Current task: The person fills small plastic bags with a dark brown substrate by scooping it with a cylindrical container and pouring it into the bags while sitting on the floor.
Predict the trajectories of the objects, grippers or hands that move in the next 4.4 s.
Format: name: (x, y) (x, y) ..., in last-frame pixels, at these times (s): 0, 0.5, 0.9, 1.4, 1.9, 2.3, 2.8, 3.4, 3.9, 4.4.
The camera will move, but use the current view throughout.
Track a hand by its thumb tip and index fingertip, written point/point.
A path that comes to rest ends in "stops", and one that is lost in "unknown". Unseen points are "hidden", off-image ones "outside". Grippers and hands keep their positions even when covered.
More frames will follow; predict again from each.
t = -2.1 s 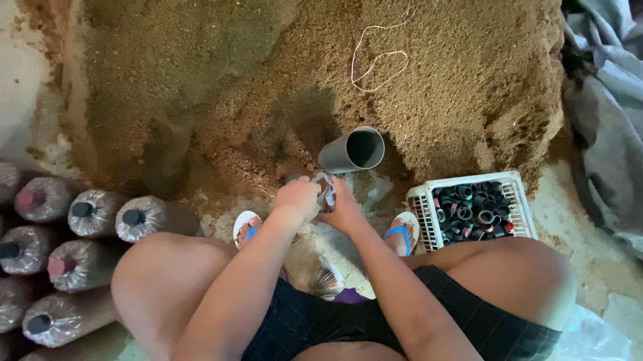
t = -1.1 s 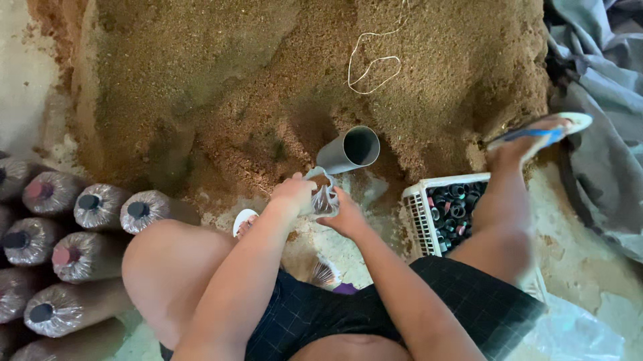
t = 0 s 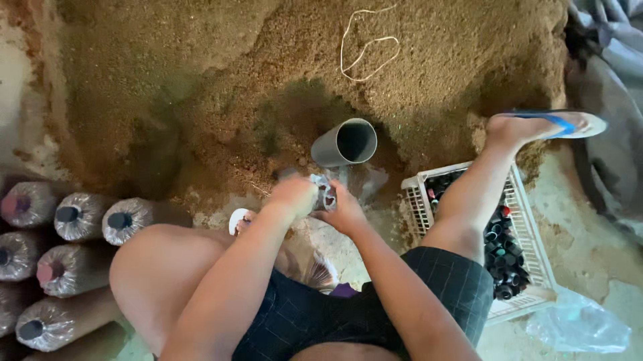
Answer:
clear plastic bag filled with brown substrate: (320, 196) (316, 202) (317, 202) (311, 193) (305, 176) (307, 193) (311, 190) (315, 193) (313, 189) (317, 196)
left hand: (311, 197)/(309, 203) (311, 203)/(312, 207) (318, 200)/(316, 204) (298, 160)/(302, 162) (284, 152)/(293, 160) (296, 166)/(293, 172) (309, 163)/(294, 163) (302, 186)/(302, 171) (309, 191)/(311, 179) (321, 195)/(316, 194)
right hand: (312, 215)/(329, 182) (316, 211)/(316, 184) (315, 209)/(316, 194) (314, 188)/(308, 179) (305, 164)/(300, 165) (312, 194)/(304, 175) (304, 215)/(330, 170) (316, 225)/(336, 184) (311, 213)/(319, 165) (317, 181)/(320, 169)

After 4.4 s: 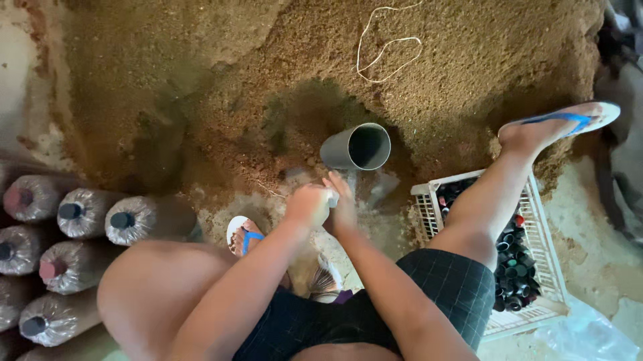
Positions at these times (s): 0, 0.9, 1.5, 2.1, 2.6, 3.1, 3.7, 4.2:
clear plastic bag filled with brown substrate: (325, 202) (325, 206) (317, 200) (320, 189) (318, 195) (327, 189) (314, 198) (319, 199)
left hand: (329, 202)/(324, 200) (324, 201)/(323, 204) (303, 182)/(304, 176) (289, 177)/(286, 178) (289, 193)/(289, 198) (289, 197)/(289, 200) (309, 216)/(299, 180) (315, 201)/(315, 192)
right hand: (326, 187)/(330, 173) (313, 209)/(318, 175) (314, 190)/(311, 187) (320, 173)/(324, 165) (316, 189)/(318, 181) (326, 175)/(325, 174) (305, 203)/(317, 175) (310, 222)/(332, 182)

